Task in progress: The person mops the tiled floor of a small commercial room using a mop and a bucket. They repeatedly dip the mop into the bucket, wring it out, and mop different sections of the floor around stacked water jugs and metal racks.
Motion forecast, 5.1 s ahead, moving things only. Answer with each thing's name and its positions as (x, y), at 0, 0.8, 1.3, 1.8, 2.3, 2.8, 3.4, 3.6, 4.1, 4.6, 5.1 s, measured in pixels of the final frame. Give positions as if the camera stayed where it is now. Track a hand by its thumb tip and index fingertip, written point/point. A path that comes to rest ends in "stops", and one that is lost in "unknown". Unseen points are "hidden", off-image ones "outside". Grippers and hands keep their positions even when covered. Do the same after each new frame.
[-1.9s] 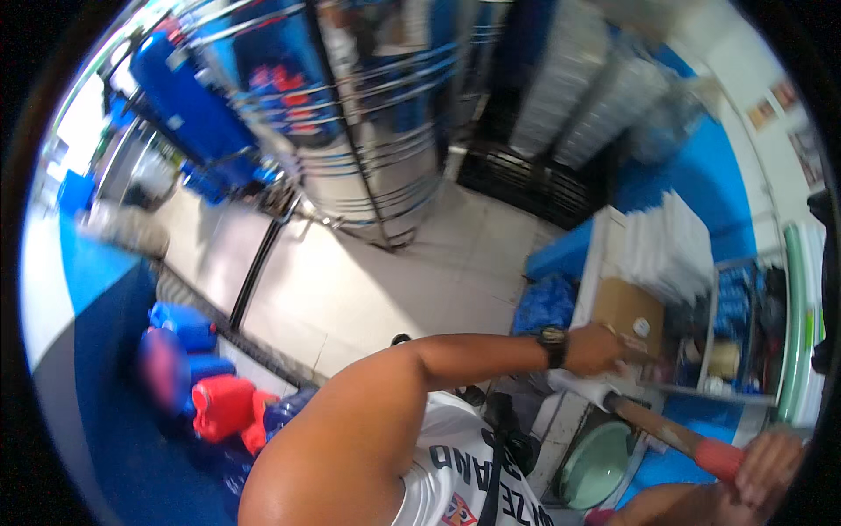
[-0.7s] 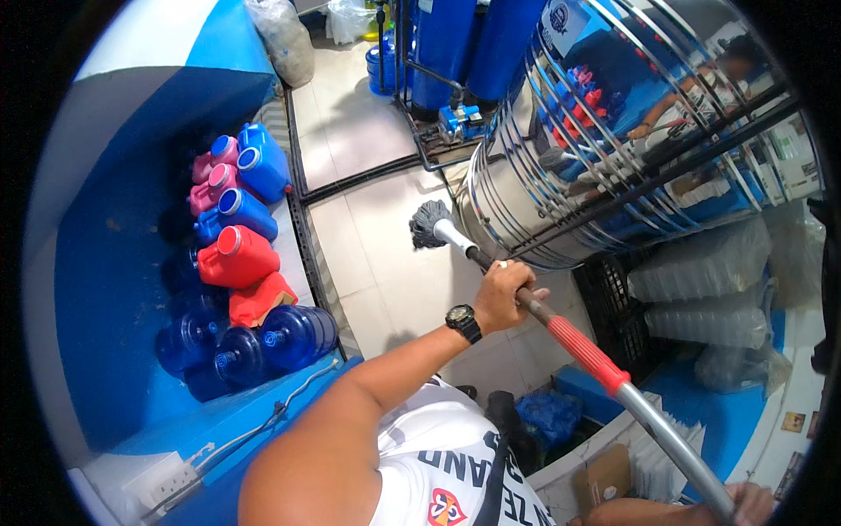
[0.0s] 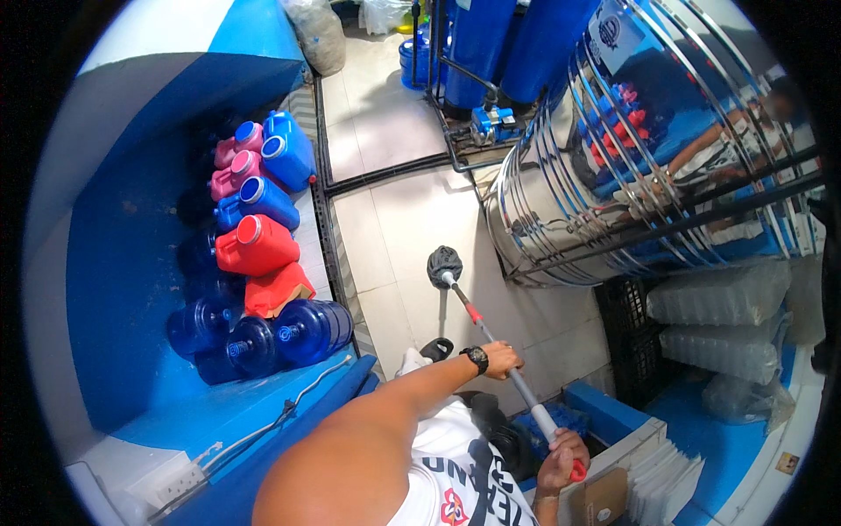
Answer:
gray string mop with red grips: (476, 317) (494, 288) (544, 414) (510, 268) (481, 206) (527, 384) (525, 384) (513, 327) (471, 206) (510, 200) (527, 205)
left hand: (506, 375)/(511, 368) (527, 357)/(531, 345) (558, 470)/(559, 463) (530, 336)/(536, 327) (487, 261)/(495, 244) (528, 442)/(537, 440) (529, 443)/(534, 437) (533, 392)/(537, 387) (511, 276)/(499, 276) (559, 260)/(544, 260) (583, 257)/(566, 258)
right hand: (563, 453)/(559, 460) (565, 405)/(561, 399) (609, 518)/(600, 520) (578, 381)/(570, 379) (531, 284)/(524, 295) (581, 515)/(568, 517) (584, 515)/(574, 518) (600, 455)/(591, 461) (567, 306)/(563, 316) (617, 259)/(622, 269) (653, 245)/(657, 260)

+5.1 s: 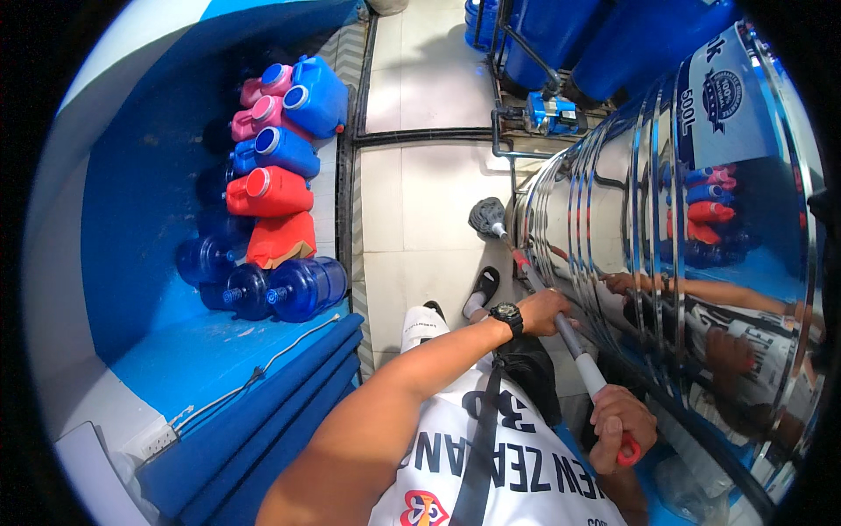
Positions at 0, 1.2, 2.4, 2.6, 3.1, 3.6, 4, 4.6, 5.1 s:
gray string mop with red grips: (523, 263) (384, 346) (388, 438) (378, 418) (348, 342) (321, 353) (303, 292) (285, 289) (318, 286)
left hand: (575, 327)/(557, 318) (471, 347)/(461, 349) (426, 392)/(428, 400) (432, 367)/(434, 373) (417, 284)/(417, 290) (378, 299)/(379, 306) (358, 234)/(365, 245) (344, 224)/(350, 236) (370, 227)/(379, 238)
right hand: (611, 417)/(607, 429) (492, 456)/(498, 463) (434, 484)/(447, 482) (432, 481)/(447, 480) (375, 385)/(403, 387) (317, 359)/(332, 350) (301, 258)/(321, 249) (248, 285)/(256, 273) (314, 215)/(331, 199)

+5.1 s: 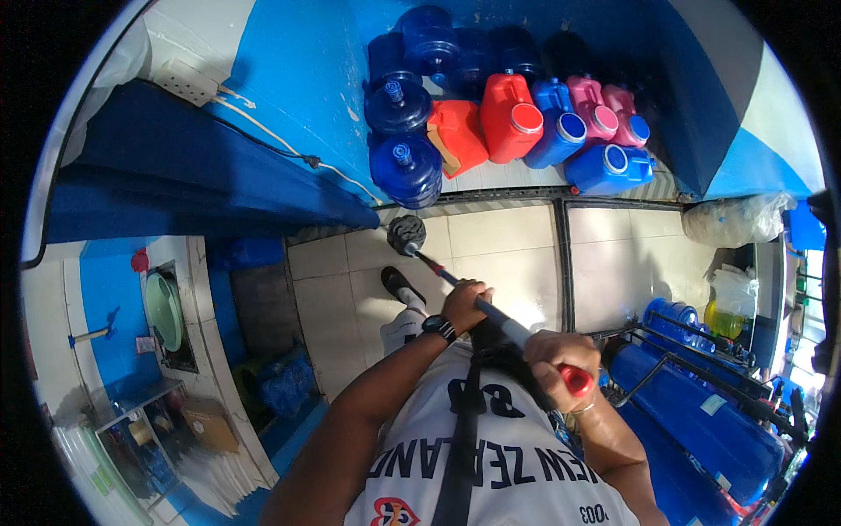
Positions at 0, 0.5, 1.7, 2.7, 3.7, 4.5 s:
gray string mop with red grips: (440, 271) (524, 292) (277, 340) (264, 285) (339, 287) (284, 305)
left hand: (494, 292)/(483, 297) (572, 320)/(564, 322) (343, 315)/(343, 315) (325, 268)/(326, 269) (423, 275)/(421, 270) (354, 272)/(349, 280)
right hand: (539, 364)/(550, 374) (627, 367)/(635, 382) (313, 353)/(325, 360) (309, 302)/(314, 308) (450, 305)/(457, 310) (333, 319)/(339, 321)

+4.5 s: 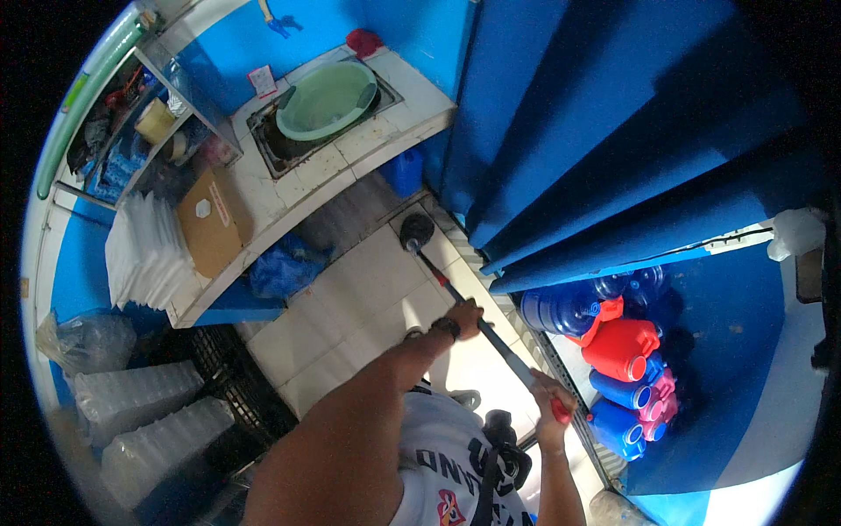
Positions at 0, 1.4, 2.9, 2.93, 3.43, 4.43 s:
gray string mop with red grips: (444, 281) (407, 284) (433, 314) (431, 317) (370, 394) (379, 395)
left hand: (492, 325)/(475, 318) (468, 309)/(454, 305) (513, 309)/(499, 317) (511, 311)/(496, 319) (429, 360)/(424, 369) (438, 360)/(431, 367)
right hand: (536, 388)/(536, 393) (522, 371)/(524, 372) (577, 365)/(575, 368) (575, 367)/(573, 371) (473, 419)/(478, 418) (502, 402)/(505, 404)

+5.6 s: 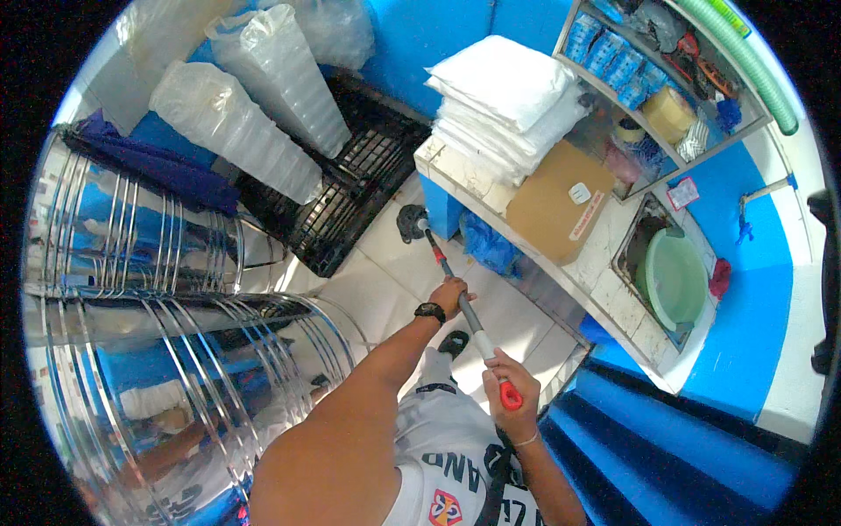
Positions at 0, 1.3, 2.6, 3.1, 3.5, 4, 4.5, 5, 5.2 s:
gray string mop with red grips: (440, 256) (774, 390) (821, 295) (822, 314) hidden (815, 315) (806, 321) (799, 310) (799, 305)
right hand: (486, 379)/(492, 378) (750, 407)/(754, 394) (819, 275)/(815, 273) unknown

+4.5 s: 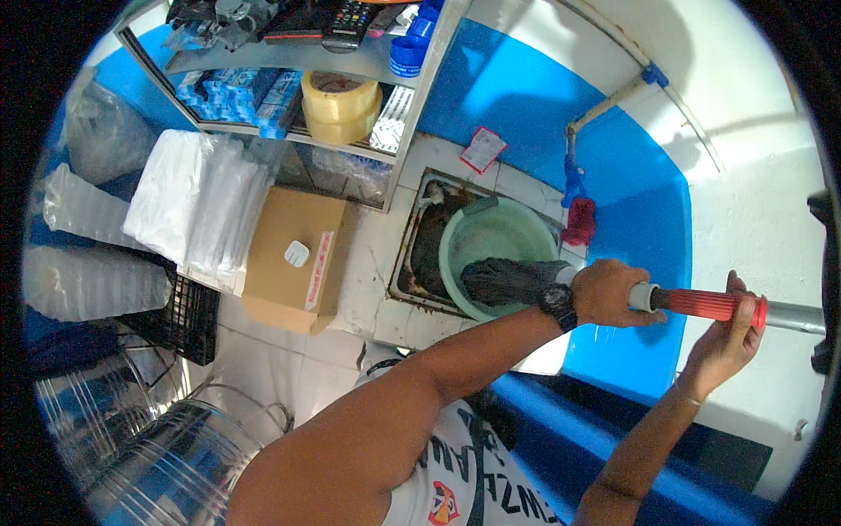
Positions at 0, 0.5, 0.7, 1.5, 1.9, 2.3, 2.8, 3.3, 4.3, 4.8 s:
gray string mop with red grips: (715, 306) (693, 309) (692, 299) (656, 305) (669, 318) (703, 332) (668, 340) (718, 343) (753, 404) (666, 328)
left hand: (654, 316)/(637, 295) (670, 334)/(675, 305) (672, 328)/(672, 307) (641, 328)/(641, 298) (650, 332)/(645, 314) (655, 356)/(645, 337) (640, 352)/(639, 328) (668, 353)/(664, 336) (684, 414)/(670, 390) (630, 335)/(620, 318)
right hand: (728, 296)/(728, 283) (706, 317)/(731, 286) (754, 287)/(742, 287) (706, 282)/(695, 295) (713, 288)/(712, 302) (717, 343)/(723, 327) (691, 317)/(703, 330) (745, 325)/(739, 340) (784, 423)/(771, 421) (697, 308)/(695, 318)

